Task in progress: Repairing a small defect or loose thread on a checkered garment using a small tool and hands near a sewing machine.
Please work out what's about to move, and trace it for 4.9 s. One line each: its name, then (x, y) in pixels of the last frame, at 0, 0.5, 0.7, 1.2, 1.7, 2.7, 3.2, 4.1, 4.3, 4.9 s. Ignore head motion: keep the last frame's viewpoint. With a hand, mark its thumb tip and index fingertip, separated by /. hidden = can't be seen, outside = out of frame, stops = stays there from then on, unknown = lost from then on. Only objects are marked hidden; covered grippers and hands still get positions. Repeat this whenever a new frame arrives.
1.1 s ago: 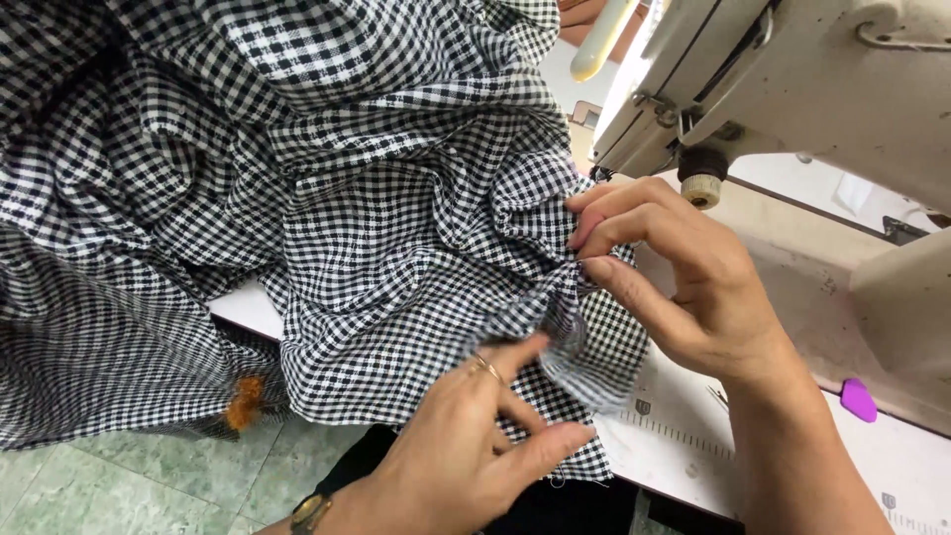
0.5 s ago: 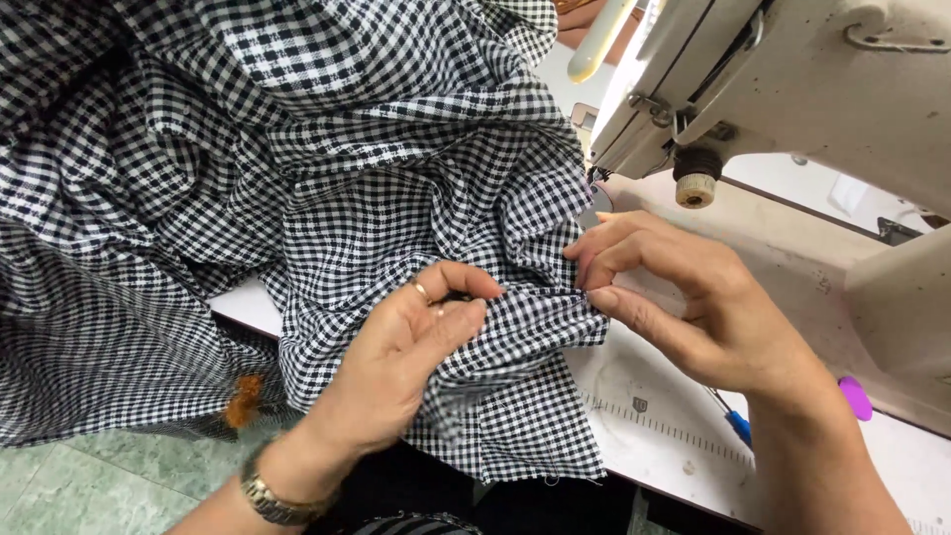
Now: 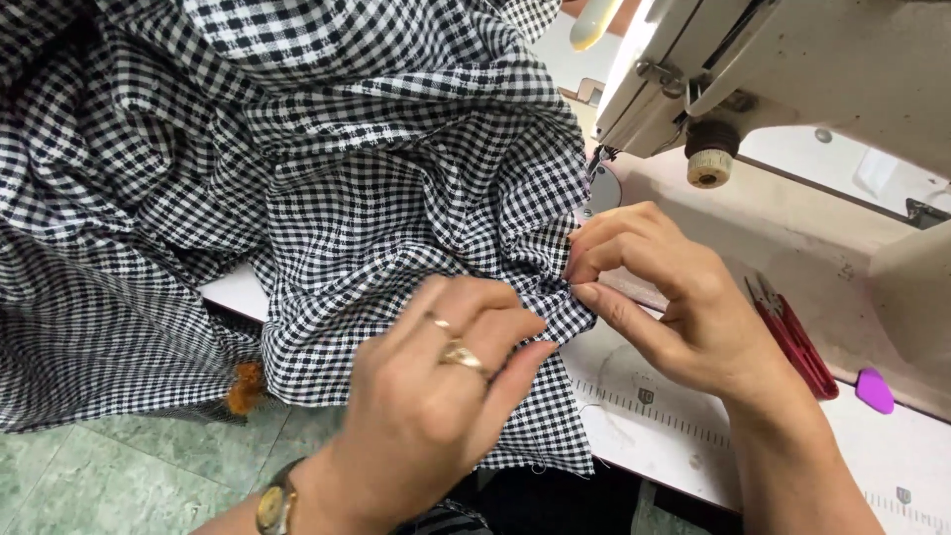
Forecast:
left hand: (548, 333)/(533, 327) (558, 329)/(538, 295) (552, 320)/(540, 301) (570, 316)/(556, 287) (550, 304)/(541, 298) (543, 345)/(505, 325) (499, 345)/(491, 346) (530, 336)/(521, 302) (527, 334)/(524, 307) (529, 336)/(535, 326)

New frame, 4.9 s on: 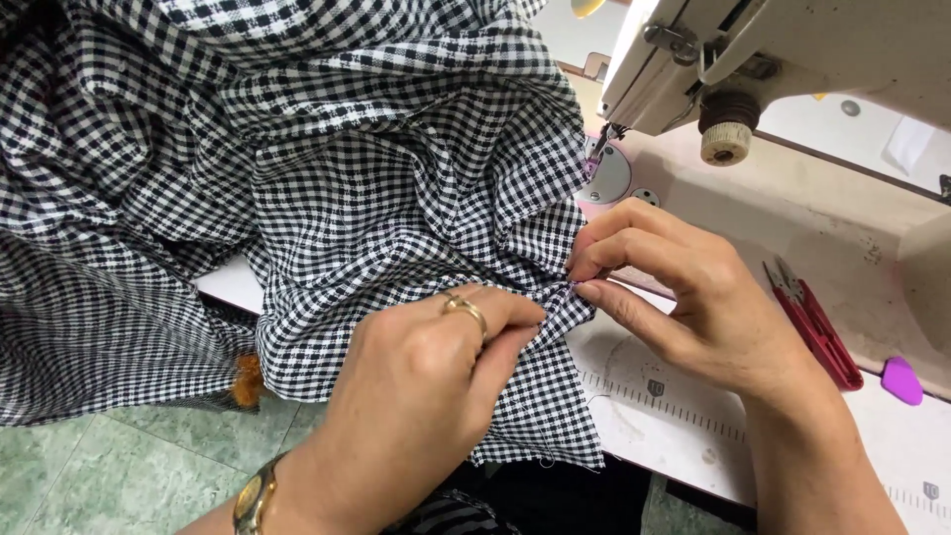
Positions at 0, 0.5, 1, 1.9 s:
left hand: (524, 327)/(531, 317) (556, 318)/(546, 292) (553, 311)/(541, 294) (554, 308)/(530, 302)

